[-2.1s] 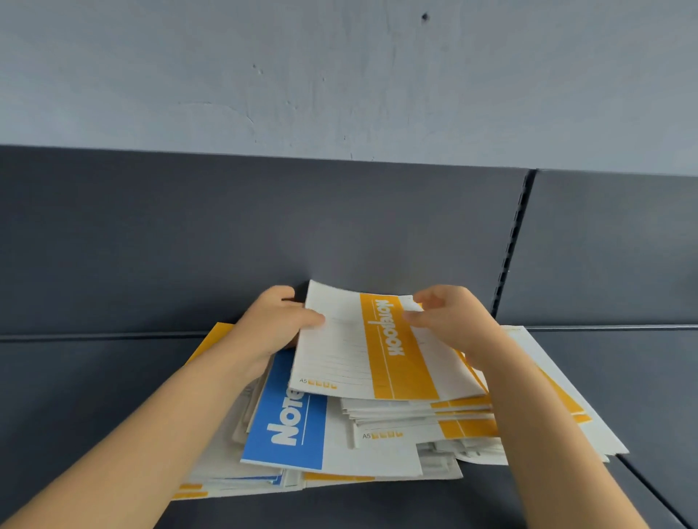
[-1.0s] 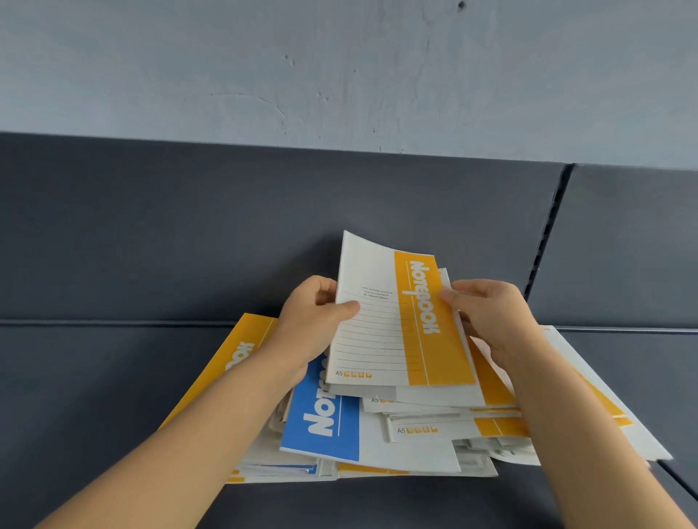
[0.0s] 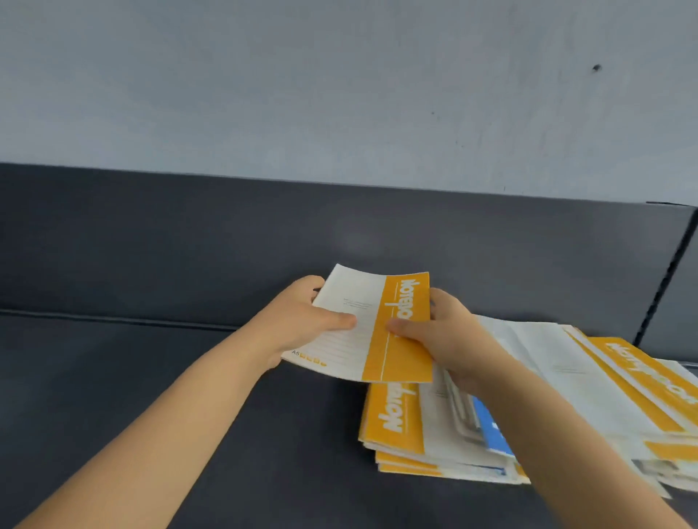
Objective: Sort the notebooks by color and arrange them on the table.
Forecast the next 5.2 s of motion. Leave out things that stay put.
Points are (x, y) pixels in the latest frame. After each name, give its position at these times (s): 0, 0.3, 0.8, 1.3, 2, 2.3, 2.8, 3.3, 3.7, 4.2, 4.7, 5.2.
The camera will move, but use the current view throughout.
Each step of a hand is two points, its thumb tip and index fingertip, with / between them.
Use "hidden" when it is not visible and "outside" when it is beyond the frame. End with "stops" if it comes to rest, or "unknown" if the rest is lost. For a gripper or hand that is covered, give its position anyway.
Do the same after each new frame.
yellow and white notebook: (365, 325) (185, 354) (167, 366) (168, 366) (168, 366) (168, 366) (168, 366) (168, 366) (168, 366) (168, 366) hidden hidden
grey and white notebook: (545, 369) (545, 369) (545, 369) (541, 360) (446, 391) (278, 379) (259, 387) stops
yellow and white notebook: hidden hidden hidden hidden (548, 366) (548, 366) (548, 366) (548, 366) (531, 356) (341, 319) (177, 368) (177, 365)
left hand: (358, 318)/(349, 298) (173, 351)/(168, 322) (160, 371)/(156, 340) (426, 346)/(399, 326) (417, 319)/(426, 313) (264, 303)/(261, 282) (277, 394)/(276, 353) (502, 361)/(476, 340) (514, 350)/(485, 326) (316, 310)/(315, 290) (152, 358)/(154, 333) (174, 346)/(177, 319)
right hand: (385, 318)/(395, 297) (198, 353)/(224, 338) (159, 379)/(199, 348) (485, 347)/(506, 345) (416, 322)/(417, 289) (302, 316)/(319, 337) (308, 357)/(312, 342) (577, 359)/(594, 379) (569, 346)/(568, 347) (358, 319)/(375, 293) (179, 365)/(219, 336) (211, 366)/(249, 334)

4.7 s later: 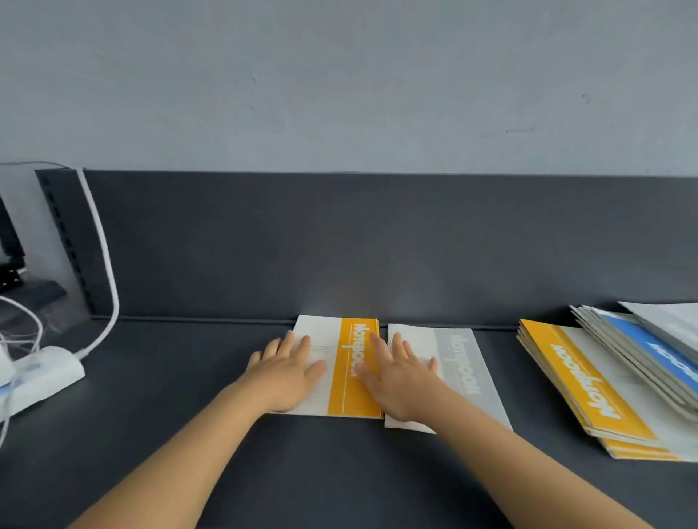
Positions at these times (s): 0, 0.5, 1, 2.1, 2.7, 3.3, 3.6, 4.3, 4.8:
grey and white notebook: (667, 325) (667, 325) (667, 325) (459, 352) (451, 371) stops
yellow and white notebook: hidden hidden hidden outside outside outside outside outside (437, 309)
left hand: (323, 357)/(305, 333) (353, 345)/(335, 318) outside/(648, 321) (428, 311)/(420, 289) (531, 371)/(485, 325) outside/(694, 323) outside outside/(671, 290) (440, 318)/(421, 288)
right hand: (357, 363)/(373, 333) (396, 362)/(407, 329) outside (497, 328)/(499, 337) (607, 319)/(613, 318) outside outside outside (449, 326)/(451, 297)

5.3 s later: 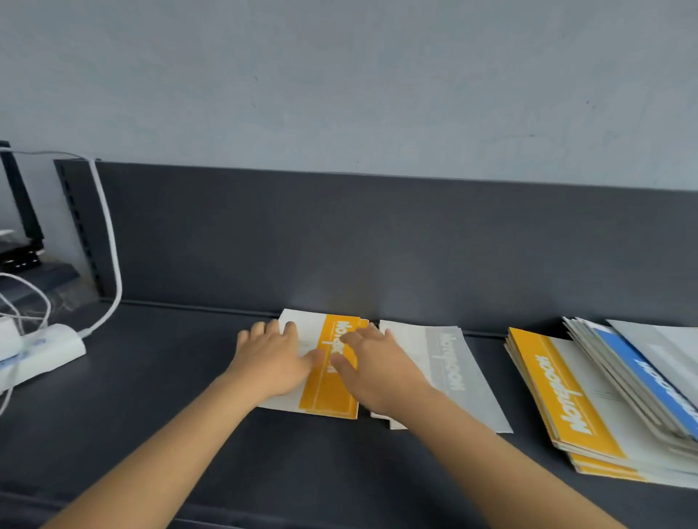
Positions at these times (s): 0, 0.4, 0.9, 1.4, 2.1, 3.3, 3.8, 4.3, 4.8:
grey and white notebook: (665, 351) (665, 351) (668, 377) (691, 403) (483, 372) (437, 384) stops
yellow and white notebook: hidden hidden hidden outside outside outside outside (540, 340) (310, 363)
left hand: (326, 345)/(292, 328) (575, 345)/(522, 315) outside/(646, 339) (693, 386)/(646, 368) (436, 312)/(420, 296) (693, 362)/(662, 351) outside (499, 323)/(486, 306) (314, 364)/(286, 338)
right hand: (333, 349)/(343, 338) (589, 344)/(595, 329) outside (683, 367)/(680, 371) (499, 323)/(515, 335) outside outside/(694, 354) (532, 343)/(552, 307) (316, 367)/(331, 355)

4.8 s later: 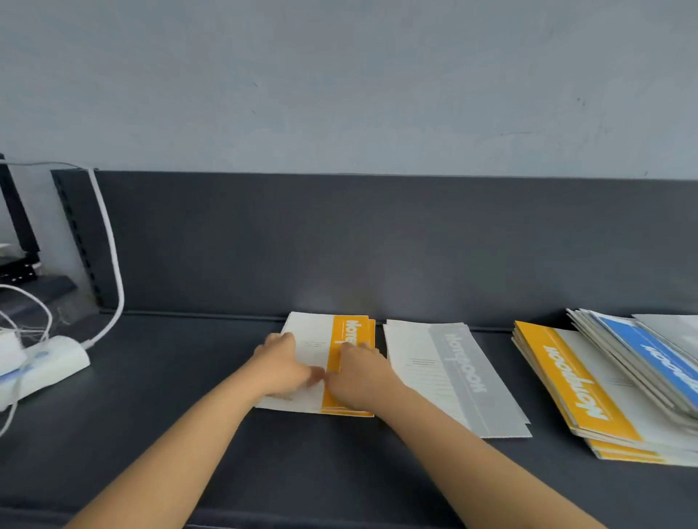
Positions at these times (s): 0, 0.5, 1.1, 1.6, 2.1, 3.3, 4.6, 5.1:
yellow and white notebook: (322, 363) (308, 374) (358, 368) stops
grey and white notebook: (674, 333) (674, 333) (674, 333) (616, 365) (604, 376) (486, 368) (443, 379) (443, 379)
left hand: (325, 365)/(294, 341) (332, 366)/(295, 345) (673, 345)/(608, 310) outside/(697, 354) (601, 348)/(576, 338) (470, 282)/(453, 281) (635, 346)/(604, 315) (690, 357)/(633, 346)
right hand: (327, 368)/(341, 356) (319, 372)/(328, 349) outside outside/(685, 365) (598, 339)/(571, 303) (488, 292)/(509, 309) (697, 349)/outside outside

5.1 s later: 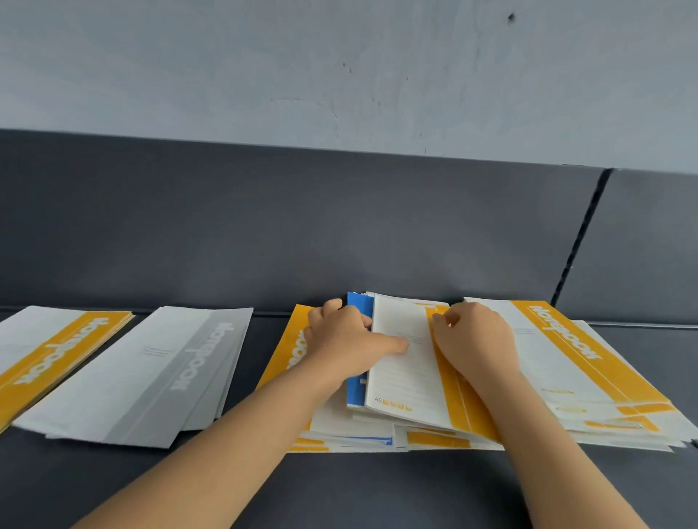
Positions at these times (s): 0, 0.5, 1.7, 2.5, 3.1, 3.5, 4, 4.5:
grey and white notebook: (142, 373) (142, 373) (142, 373) (121, 381) (69, 405) stops
yellow and white notebook: (428, 365) (387, 306) outside outside stops
blue and white notebook: (362, 354) (362, 354) (362, 354) (362, 354) (362, 354) (375, 350) (169, 342) (179, 375)
left hand: (409, 337)/(379, 328) (349, 275)/(350, 262) outside (108, 352)/(141, 342) (157, 338)/(147, 310) (361, 342)/(352, 342) (129, 350)/(137, 332) (142, 370)/(157, 352)
right hand: (445, 313)/(447, 326) (404, 276)/(433, 254) outside/(17, 343) (129, 350)/(198, 330) (191, 348)/(236, 323) (395, 363)/(397, 346) (229, 398)/(237, 360) (269, 394)/(282, 364)

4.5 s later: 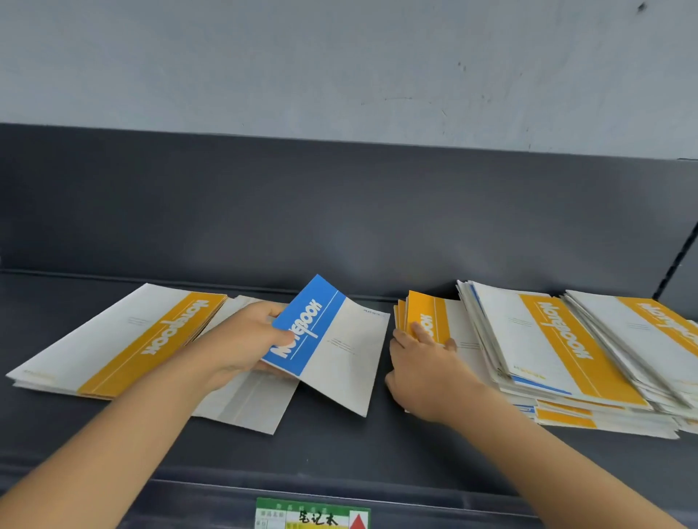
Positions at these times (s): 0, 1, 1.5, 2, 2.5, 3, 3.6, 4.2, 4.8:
blue and white notebook: (329, 344) (382, 381) (357, 364) (356, 364) (341, 367) stops
yellow and white notebook: (551, 340) (551, 340) (551, 340) (551, 340) (543, 334) (413, 294) (147, 344) (155, 328) (155, 328)
blue and white notebook: hidden hidden hidden hidden hidden (532, 319) (532, 319) (532, 319) (508, 338)
left hand: (292, 338)/(299, 324) (333, 305)/(322, 293) (310, 319)/(304, 307) (329, 302)/(324, 305) (517, 316)/(496, 321) (384, 280)/(391, 268) (140, 325)/(144, 289) (232, 288)/(239, 255) (525, 302)/(483, 292)
right hand: (393, 366)/(395, 342) (386, 329)/(399, 330) (392, 333)/(398, 321) (381, 328)/(386, 317) (549, 327)/(544, 345) (418, 290)/(443, 260) (135, 328)/(171, 312) (280, 290)/(289, 270) (538, 322)/(526, 317)

